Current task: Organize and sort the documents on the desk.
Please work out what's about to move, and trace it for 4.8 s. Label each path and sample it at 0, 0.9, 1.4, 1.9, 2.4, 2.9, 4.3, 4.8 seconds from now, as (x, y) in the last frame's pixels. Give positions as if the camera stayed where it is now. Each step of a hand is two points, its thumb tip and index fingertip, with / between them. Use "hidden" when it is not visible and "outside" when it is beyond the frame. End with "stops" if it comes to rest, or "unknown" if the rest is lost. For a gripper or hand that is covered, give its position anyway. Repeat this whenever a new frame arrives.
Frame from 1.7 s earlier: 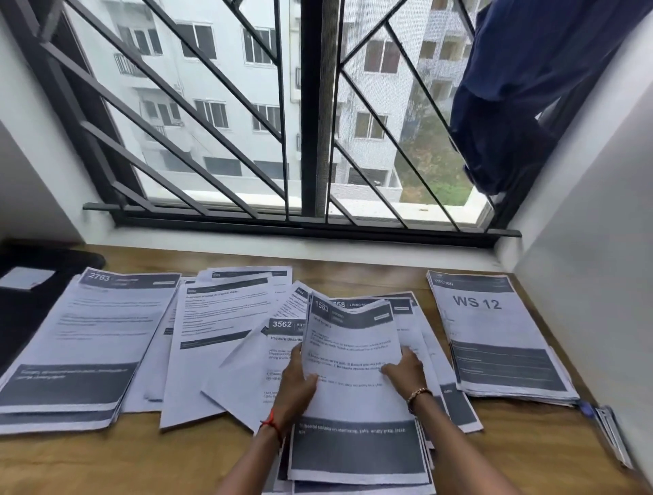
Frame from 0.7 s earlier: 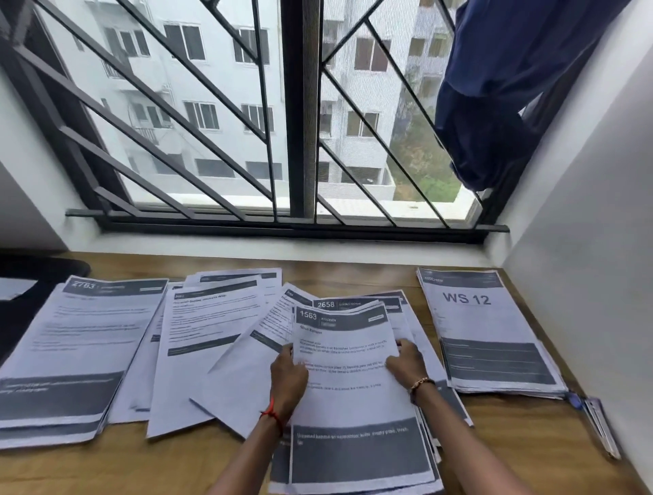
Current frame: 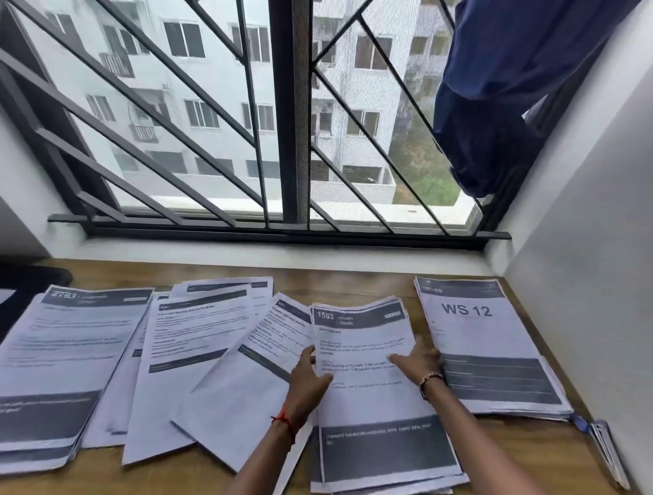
paper stack headed 1563: (375, 388) (385, 304) (382, 305) (377, 366) stops
paper stack with thin dark stripes: (194, 362) (194, 362) (194, 362) (237, 376) (248, 372) (205, 378) (202, 378) (205, 361)
left hand: (336, 375)/(327, 350) (349, 305)/(334, 285) (339, 315)/(332, 298) (263, 355)/(234, 344) (218, 349)/(213, 359) (147, 375)/(142, 372) (156, 379)/(166, 367) (166, 349)/(169, 344)
right hand: (386, 356)/(414, 338) (418, 306)/(432, 296) (415, 323)/(420, 310) (408, 369)/(423, 357) (320, 352)/(326, 337) (241, 371)/(264, 352) (250, 374)/(265, 344) (249, 335)/(253, 324)

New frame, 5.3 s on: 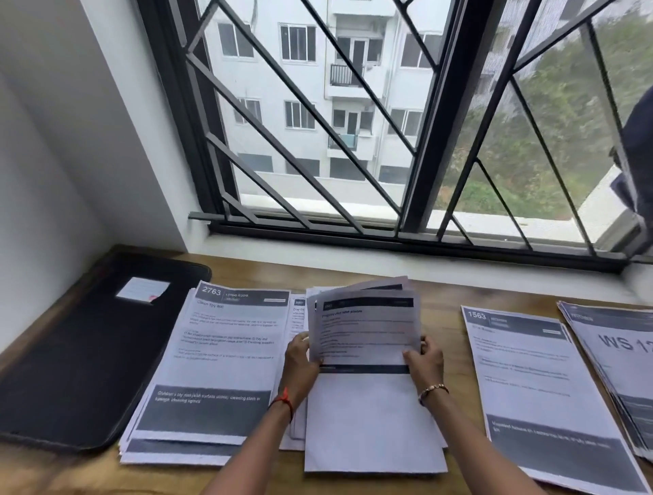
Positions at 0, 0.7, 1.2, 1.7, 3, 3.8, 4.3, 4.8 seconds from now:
paper stack with thin dark stripes: (369, 376) (368, 373) (372, 373) (372, 372) (360, 373) (360, 370) (368, 327) (381, 309)
left hand: (322, 350)/(323, 341) (321, 355)/(329, 342) (313, 358)/(323, 323) (313, 355)/(319, 332) (319, 353)/(307, 328) (323, 342)/(318, 325) (325, 303)/(325, 288) (338, 302)/(334, 293)
right hand: (407, 355)/(406, 343) (410, 354)/(409, 345) (408, 356)/(408, 345) (409, 356)/(409, 345) (400, 367)/(404, 350) (396, 349)/(415, 335) (402, 302)/(414, 297) (402, 307)/(416, 310)

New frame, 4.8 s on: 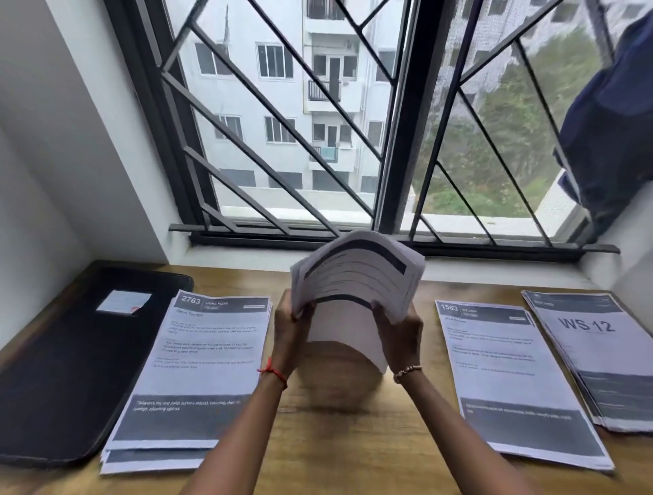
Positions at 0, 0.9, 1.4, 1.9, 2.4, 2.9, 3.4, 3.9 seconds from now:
paper stack headed 1563: (510, 376) (510, 376) (510, 376) (510, 376) (510, 376) (502, 375) (504, 326) (514, 300)
paper stack with thin dark stripes: (352, 301) (351, 328) (354, 352) stops
left hand: (313, 299)/(309, 290) (320, 331)/(316, 315) (322, 343)/(311, 326) (332, 336)/(307, 319) (441, 347)/(433, 337) (455, 358)/(440, 357) (447, 318)/(449, 314) (466, 311)/(460, 305)
right hand: (373, 300)/(387, 302) (375, 318)/(383, 312) (392, 338)/(399, 349) (404, 331)/(411, 350) (524, 346)/(533, 353) (529, 352)/(535, 356) (539, 316)/(538, 306) (546, 317)/(549, 308)

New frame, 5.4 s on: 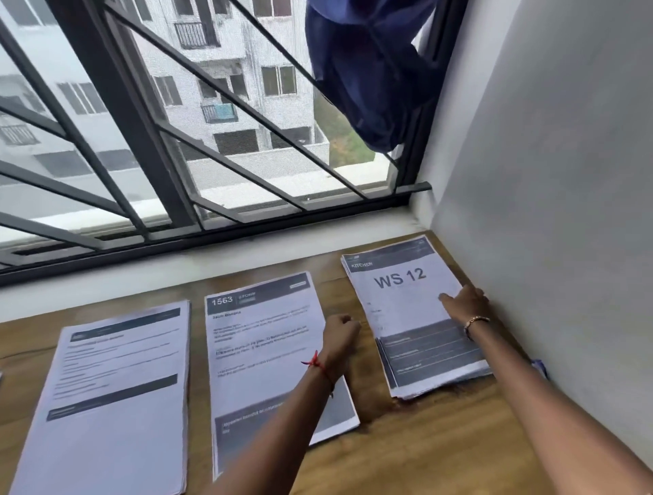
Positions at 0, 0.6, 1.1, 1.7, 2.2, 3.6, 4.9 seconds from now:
paper stack headed WS 12: (416, 312) (403, 319) (405, 234) (399, 273) (404, 327) (311, 284) (311, 284)
left hand: (359, 330)/(354, 331) (367, 326)/(372, 309) (352, 275)/(356, 252) (367, 304)/(366, 287) (370, 341)/(344, 320) (316, 329)/(308, 305) outside
right hand: (441, 293)/(462, 293) (423, 300)/(433, 301) (438, 239)/(444, 241) (444, 274)/(451, 282) (439, 302)/(447, 313) (384, 280)/(393, 274) outside

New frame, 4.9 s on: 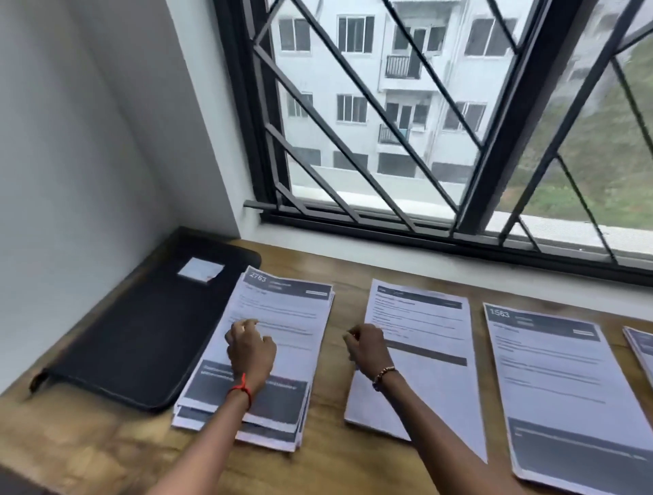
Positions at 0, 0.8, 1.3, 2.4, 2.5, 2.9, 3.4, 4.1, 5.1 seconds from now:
paper stack headed 2763: (265, 352) (266, 350) (277, 314) (310, 268) (311, 275) (303, 329) (302, 337) (303, 343) (303, 330)
left hand: (262, 339)/(257, 326) (226, 353)/(214, 338) (240, 316)/(212, 304) (263, 278)/(268, 271) (262, 281)/(265, 271) (257, 327)/(254, 322) (257, 314)/(256, 309) (275, 292)/(271, 285) (239, 349)/(237, 335)
right hand: (344, 335)/(344, 345) (305, 339)/(319, 337) (299, 313)/(306, 301) (323, 282)/(326, 280) (322, 288)/(327, 280) (334, 330)/(338, 336) (340, 315)/(347, 326) (346, 291)/(346, 306) (329, 373)/(331, 372)

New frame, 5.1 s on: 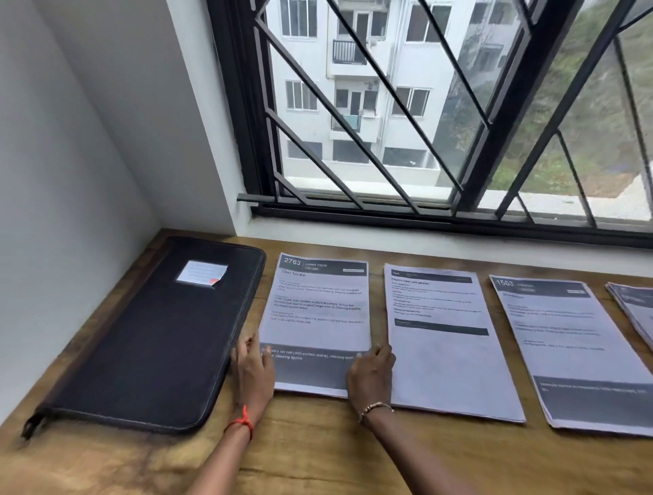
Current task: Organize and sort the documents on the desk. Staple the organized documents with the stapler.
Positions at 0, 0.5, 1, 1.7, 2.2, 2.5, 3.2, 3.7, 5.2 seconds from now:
paper stack headed 2763: (316, 322) (316, 322) (324, 281) (324, 281) (324, 281) (324, 281) (324, 281) (324, 281) hidden
left hand: (264, 351)/(258, 337) (275, 359)/(259, 344) (395, 357)/(381, 325) outside/(650, 349) outside outside/(642, 324) (634, 300)/(630, 302) (632, 296)/(636, 307) (631, 308)/(619, 283)
right hand: (367, 362)/(364, 361) (369, 366)/(371, 366) (473, 376)/(467, 369) outside outside outside outside outside (644, 280)/(634, 273)

